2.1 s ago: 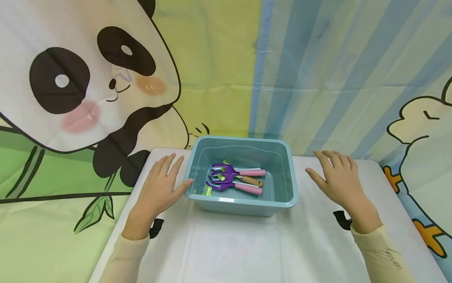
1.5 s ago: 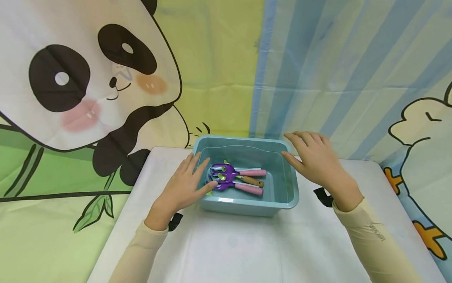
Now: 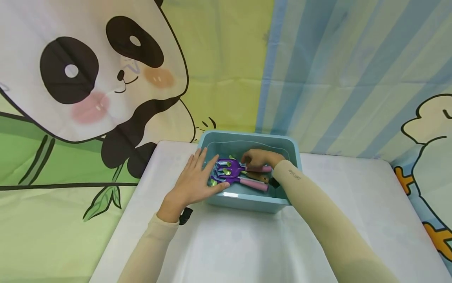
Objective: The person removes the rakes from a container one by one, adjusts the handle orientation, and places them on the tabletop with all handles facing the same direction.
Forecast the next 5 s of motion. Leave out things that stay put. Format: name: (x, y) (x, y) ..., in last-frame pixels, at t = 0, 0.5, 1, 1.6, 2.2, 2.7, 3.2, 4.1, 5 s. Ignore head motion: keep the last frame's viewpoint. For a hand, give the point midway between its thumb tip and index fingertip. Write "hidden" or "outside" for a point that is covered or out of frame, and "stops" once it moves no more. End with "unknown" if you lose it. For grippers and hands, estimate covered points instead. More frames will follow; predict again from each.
small purple rake with pink handle: (244, 169) (245, 169) (245, 169) (256, 156) (276, 148) (310, 147) (323, 163) (313, 180) (313, 182)
right hand: (243, 167) (246, 171) (244, 169) (255, 158) (275, 150) (309, 150) (321, 165) (312, 182) (315, 182)

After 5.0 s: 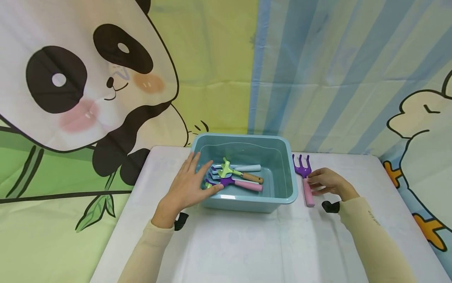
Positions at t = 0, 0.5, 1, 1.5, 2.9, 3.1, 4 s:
right hand: (307, 180) (306, 159) (289, 141) (252, 144) (240, 176) (241, 179) (239, 175)

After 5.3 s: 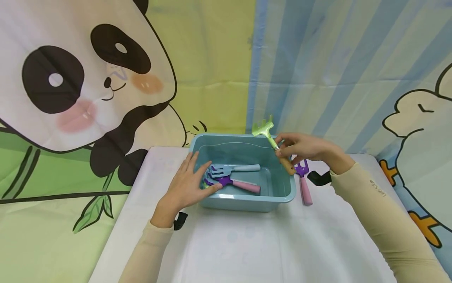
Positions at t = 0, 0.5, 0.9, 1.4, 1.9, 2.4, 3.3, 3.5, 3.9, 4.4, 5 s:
green rake with wooden handle: (275, 146) (315, 159) (322, 169) (323, 173) (324, 171) (315, 173) stops
right hand: (276, 151) (313, 161) (320, 171) (321, 178) (321, 175) (324, 174) (283, 142) (262, 143) (233, 154) (225, 166) (233, 183)

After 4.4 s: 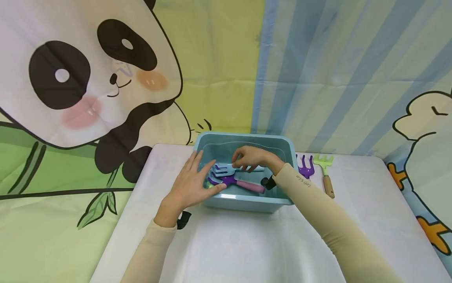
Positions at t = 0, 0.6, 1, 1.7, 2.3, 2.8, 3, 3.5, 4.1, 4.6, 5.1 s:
larger purple rake with pink handle: (237, 182) (237, 182) (237, 186) (238, 184) (240, 169) (256, 153) (266, 149) (303, 148) (343, 165) (354, 182) (351, 186)
right hand: (230, 165) (238, 183) (237, 189) (239, 187) (241, 173) (256, 157) (267, 153) (304, 154) (342, 170) (354, 185) (352, 188)

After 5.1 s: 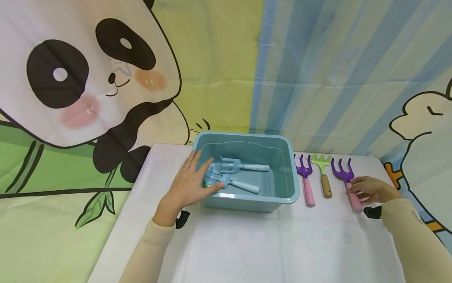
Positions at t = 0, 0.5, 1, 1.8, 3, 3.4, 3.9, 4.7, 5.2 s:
light blue rake with pale handle: (232, 182) (232, 182) (232, 182) (232, 182) (232, 182) (232, 182) (232, 182) (233, 181) (237, 174)

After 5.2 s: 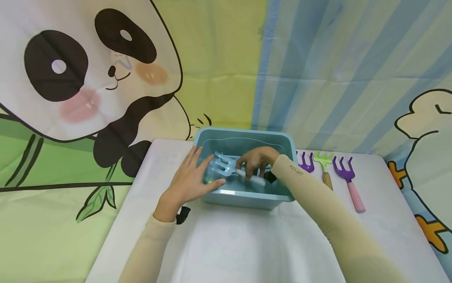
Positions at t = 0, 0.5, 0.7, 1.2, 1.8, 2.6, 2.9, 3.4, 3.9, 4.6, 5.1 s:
light blue rake with pale handle: (238, 171) (257, 157) (261, 154) (270, 152) (290, 158) (323, 202) (322, 217) (321, 237) (321, 239) (320, 234) (318, 234)
right hand: (239, 175) (259, 162) (264, 162) (271, 159) (290, 167) (321, 211) (320, 226) (321, 246) (320, 249) (319, 243) (322, 241)

